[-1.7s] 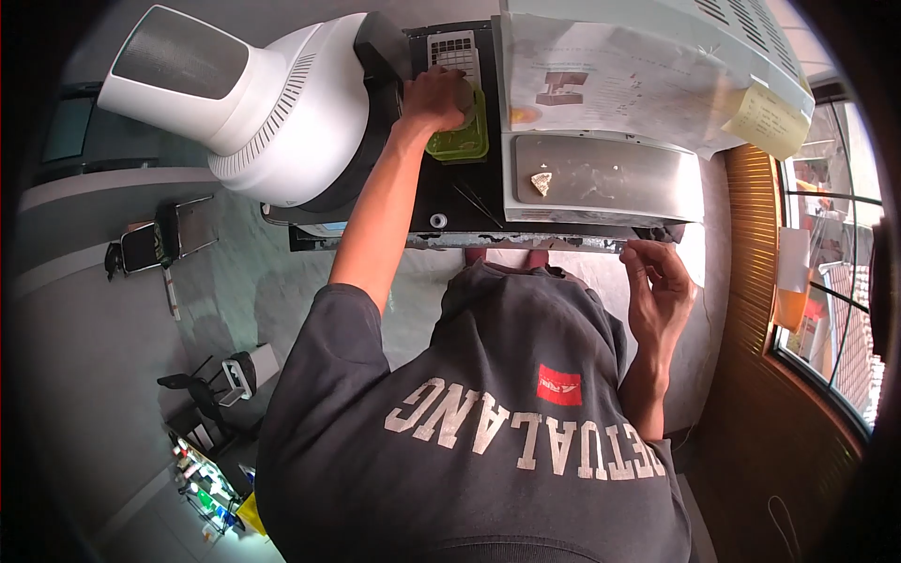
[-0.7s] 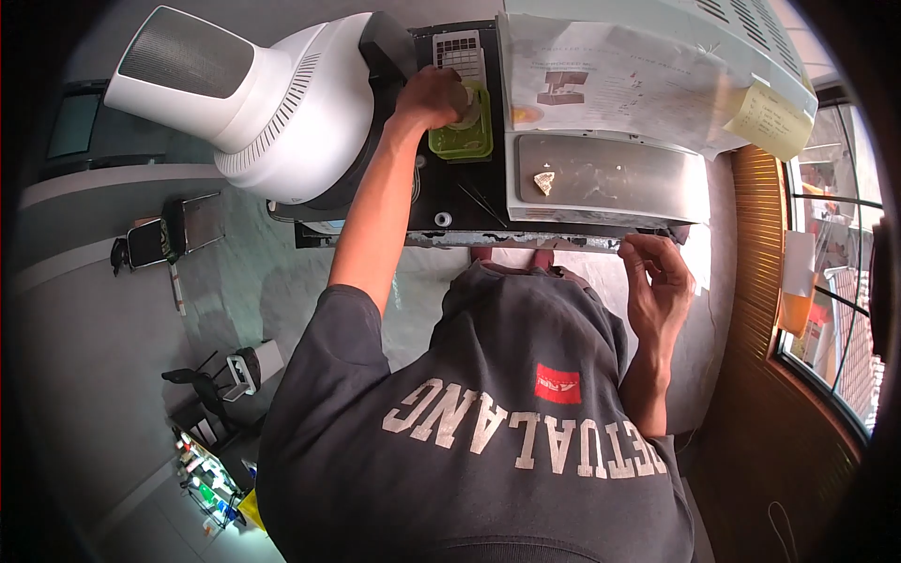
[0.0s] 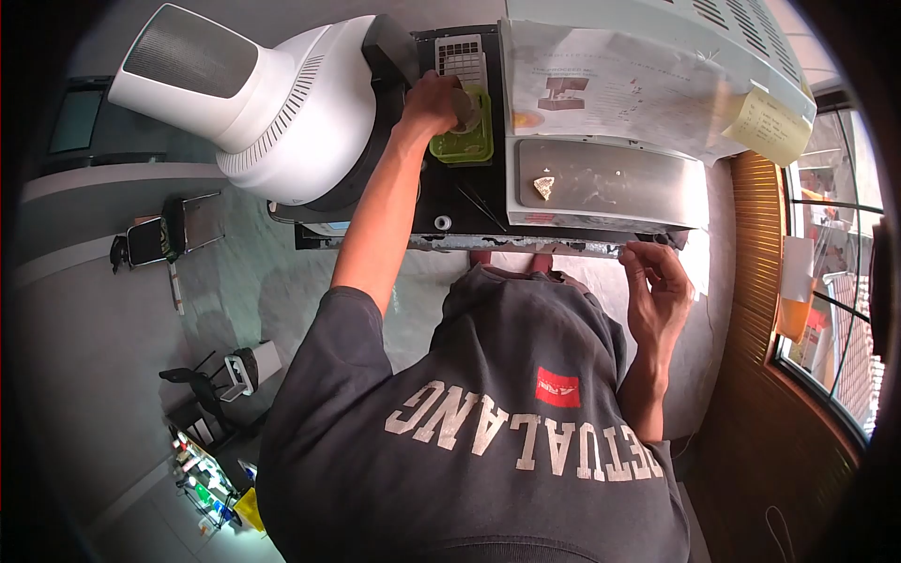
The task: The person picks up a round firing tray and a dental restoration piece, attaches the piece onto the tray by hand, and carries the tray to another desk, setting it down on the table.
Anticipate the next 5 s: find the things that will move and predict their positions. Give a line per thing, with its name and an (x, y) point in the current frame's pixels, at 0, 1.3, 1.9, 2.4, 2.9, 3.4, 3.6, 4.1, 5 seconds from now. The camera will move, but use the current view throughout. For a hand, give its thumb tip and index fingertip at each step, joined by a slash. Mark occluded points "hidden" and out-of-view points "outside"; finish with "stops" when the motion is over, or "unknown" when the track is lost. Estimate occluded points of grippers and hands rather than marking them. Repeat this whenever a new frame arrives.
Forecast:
round beige honeycomb firing tray: hidden (463, 105) (469, 104) (463, 101) (468, 220) (495, 245) (502, 247) (526, 251) (529, 260)
round beige honeycomb firing tray: (466, 124) (464, 125) (457, 131) stops
left hand: (446, 110)/(456, 92) (464, 123)/(457, 108) (466, 121)/(451, 96) (470, 113)/(446, 88) (483, 246)/(451, 180) (513, 284)/(469, 192) (518, 290)/(467, 191) (534, 286)/(503, 198) (533, 291)/(529, 201)
right hand: (628, 253)/(630, 246) (627, 254)/(627, 245) (630, 255)/(631, 246) (629, 256)/(628, 248) (606, 251)/(606, 245) (538, 248)/(536, 241) (544, 252)/(543, 245) (533, 259)/(530, 249) (540, 255)/(535, 243)

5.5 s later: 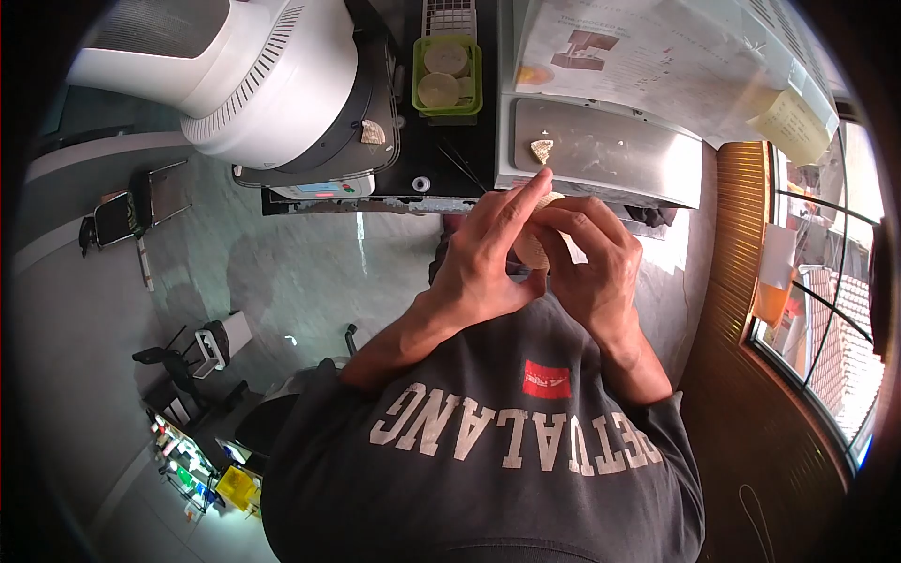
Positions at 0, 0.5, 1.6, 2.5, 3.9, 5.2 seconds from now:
round beige honeycomb firing tray: (536, 235) (544, 236) (556, 242) (560, 244) (567, 256) (576, 258)
left hand: (547, 265)/(548, 170) (547, 274)/(546, 161) (555, 278)/(555, 152) (552, 290)/(552, 165) (559, 288)/(571, 156) (568, 281)/(573, 166)
right hand: (544, 230)/(542, 216) (551, 230)/(549, 216) (567, 218)/(564, 204) (585, 245)/(573, 224) (580, 235)/(578, 215) (596, 260)/(591, 244)

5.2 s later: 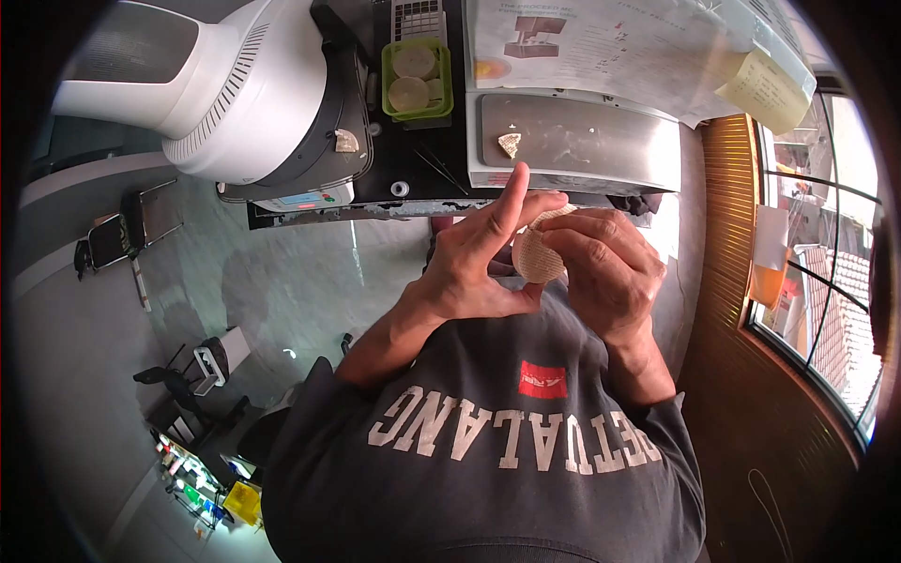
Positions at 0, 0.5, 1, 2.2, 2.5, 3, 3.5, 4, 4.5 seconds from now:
round beige honeycomb firing tray: (541, 248) (540, 243) (545, 245) (516, 232) (519, 232) (524, 228) (519, 223) stops
left hand: (540, 273)/(524, 153) (541, 265)/(531, 155) (534, 287)/(518, 142) (477, 190)/(540, 177) (484, 194)/(542, 174) (501, 213)/(541, 174) (505, 225)/(538, 176) (504, 243)/(532, 176) (501, 236)/(533, 179)
right hand: (565, 249)/(555, 233) (556, 257)/(549, 230) (558, 225)/(555, 211) (556, 214)/(561, 206) (556, 215)/(556, 204) (552, 217)/(556, 204) (543, 220)/(551, 209) (539, 230)/(550, 220) (537, 228)/(547, 215)

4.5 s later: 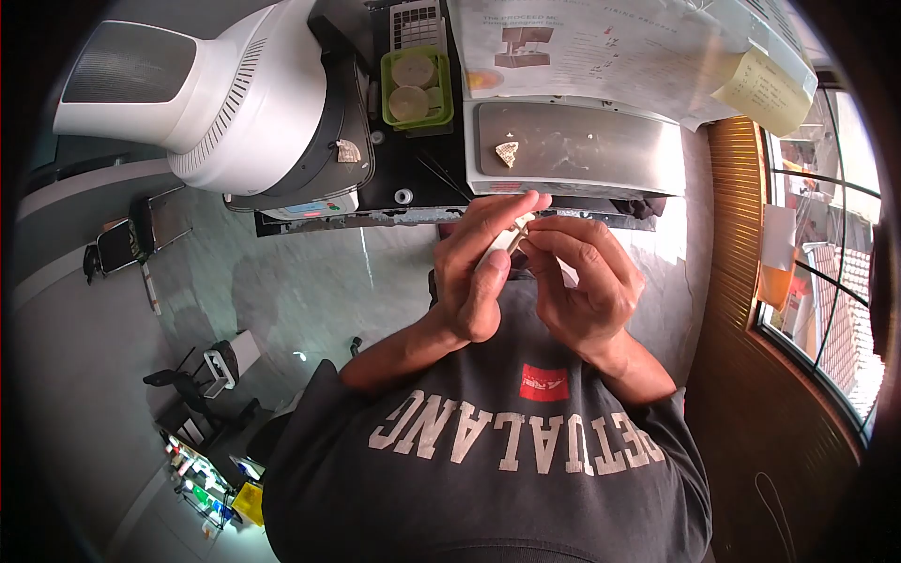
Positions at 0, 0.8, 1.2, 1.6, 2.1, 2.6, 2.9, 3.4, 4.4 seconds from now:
round beige honeycomb firing tray: (508, 241) (514, 243) (515, 241) (516, 240) (514, 241) (512, 240) (511, 242) (511, 245) (460, 246)
left hand: (493, 251)/(525, 192) (499, 232)/(538, 199) (489, 198)/(541, 192) (488, 194)/(539, 191) (489, 197)/(537, 192) (489, 202)/(538, 192) (489, 218)/(541, 194) (492, 245)/(539, 202) (428, 213)/(493, 190)
right hand: (530, 241)/(538, 229) (541, 233)/(541, 222) (548, 221)/(544, 196) (544, 217)/(537, 193) (535, 209)/(531, 194) (536, 215)/(537, 198) (536, 228)/(542, 216) (531, 245)/(544, 226) (498, 238)/(507, 200)

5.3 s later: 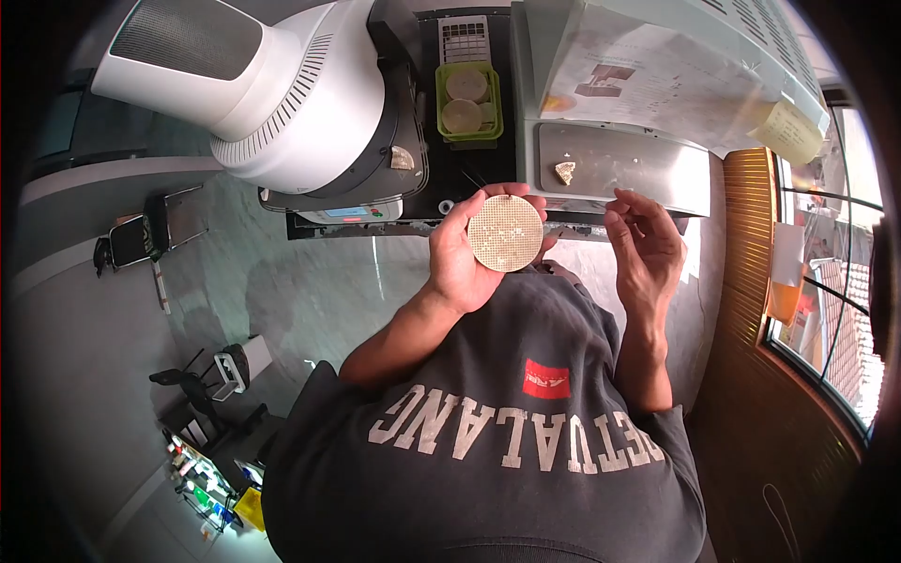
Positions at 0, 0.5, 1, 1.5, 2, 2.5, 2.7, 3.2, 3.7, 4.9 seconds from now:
round beige honeycomb firing tray: (505, 232) (503, 235) (498, 232) (503, 228) (504, 229) (498, 227) (498, 228) (483, 232) (471, 230) (369, 260)
left hand: (473, 190)/(522, 186) (473, 196)/(519, 191) (466, 191)/(514, 185) (471, 186)/(522, 180) (474, 185)/(521, 182) (468, 186)/(518, 178) (464, 189)/(514, 181) (450, 193)/(496, 185) (441, 192)/(486, 186) (349, 235)/(383, 226)
right hand: (611, 215)/(614, 195) (580, 181)/(586, 166) (576, 170)/(577, 168) (538, 207)/(540, 198) (539, 207)/(542, 199) (571, 203)/(571, 189) (589, 194)/(592, 176) (567, 192)/(578, 160) (564, 187)/(570, 161) (464, 114)/(468, 100)

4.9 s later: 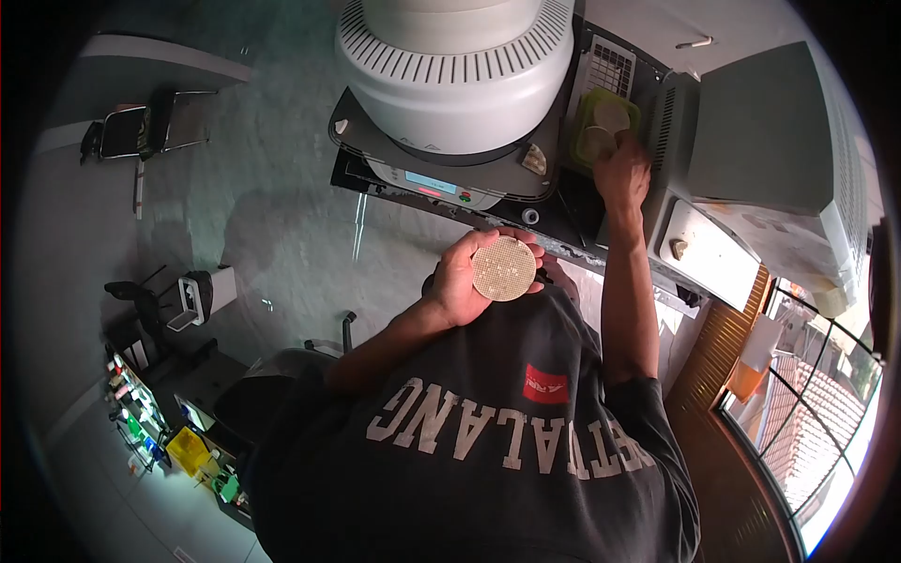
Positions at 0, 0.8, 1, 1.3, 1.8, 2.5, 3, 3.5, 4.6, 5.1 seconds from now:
round beige honeycomb firing tray: (503, 267) (491, 254) (492, 253) (495, 251) (496, 248) (513, 243) (533, 245) (549, 253) (560, 264) (524, 261)
round beige honeycomb firing tray: (597, 144) (597, 144) (603, 141) (631, 120) (614, 113) stops
small triangular honeycomb tray fragment: (679, 248) (679, 248) (679, 248) (679, 248) (679, 248) (679, 248) (679, 248) (679, 248) (681, 248) (614, 142)
left hand: (489, 231)/(528, 235) (479, 216)/(520, 223) (478, 214)/(518, 221) (483, 213)/(522, 221) (485, 211)/(522, 220) (503, 210)/(535, 223) (527, 213)/(558, 233) (545, 221)/(573, 243) (561, 222)/(591, 243) (516, 221)/(552, 235)
right hand: (611, 149)/(617, 138) (618, 147)/(619, 131) (622, 145)/(624, 128) (650, 129)/(654, 115) (634, 117)/(638, 108) (636, 139)/(638, 121) (584, 216)/(583, 207) (578, 238)/(579, 231) (678, 256)/(689, 256) (620, 149)/(626, 149)

